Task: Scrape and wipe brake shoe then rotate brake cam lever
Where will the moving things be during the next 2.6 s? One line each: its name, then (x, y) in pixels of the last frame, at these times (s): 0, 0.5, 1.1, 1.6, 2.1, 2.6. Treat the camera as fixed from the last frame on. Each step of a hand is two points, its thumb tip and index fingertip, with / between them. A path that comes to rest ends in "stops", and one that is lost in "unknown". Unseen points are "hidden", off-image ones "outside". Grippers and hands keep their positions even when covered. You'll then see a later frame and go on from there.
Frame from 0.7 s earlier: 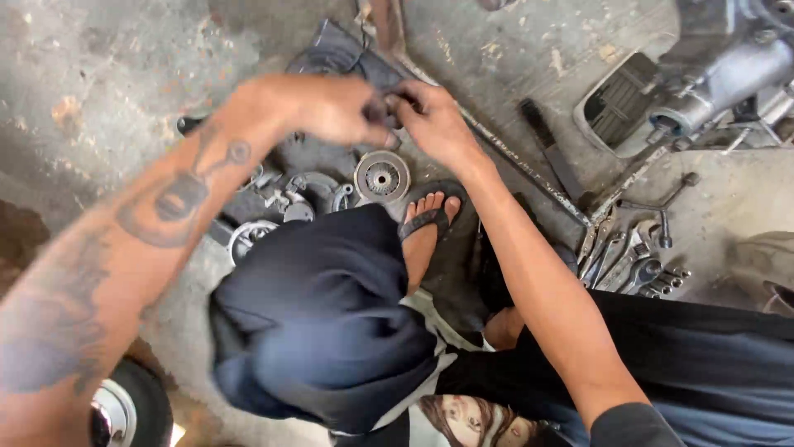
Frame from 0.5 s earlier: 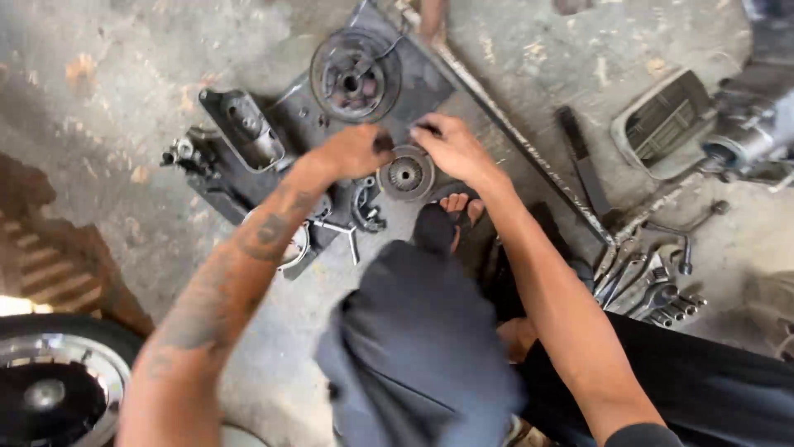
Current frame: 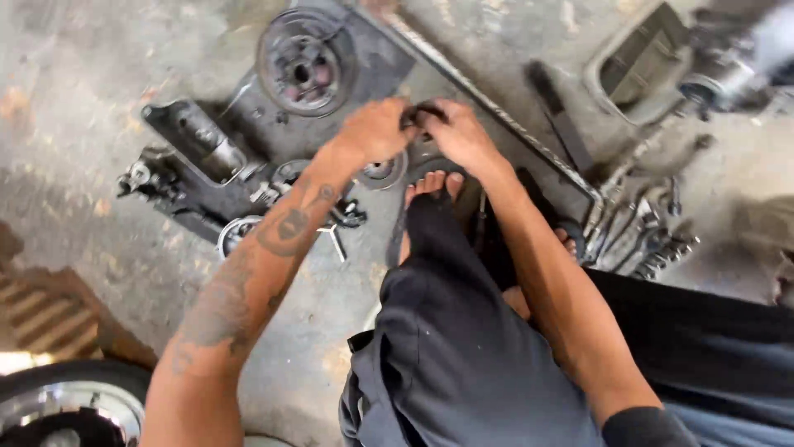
curved metal brake shoe: (422, 113) (386, 158) (330, 152) (321, 152) (392, 132) outside
curved metal brake shoe: (293, 169) (308, 168) (305, 188) (309, 195) (326, 155) hidden
left hand: (412, 134)/(404, 125) (337, 180)/(327, 174) (308, 176)/(303, 163) (305, 184)/(309, 174) (312, 172)/(305, 150) outside
right hand: (414, 118)/(413, 117) (390, 164)/(387, 160) (335, 176)/(339, 159) (331, 180)/(335, 161) (396, 168)/(399, 136) outside

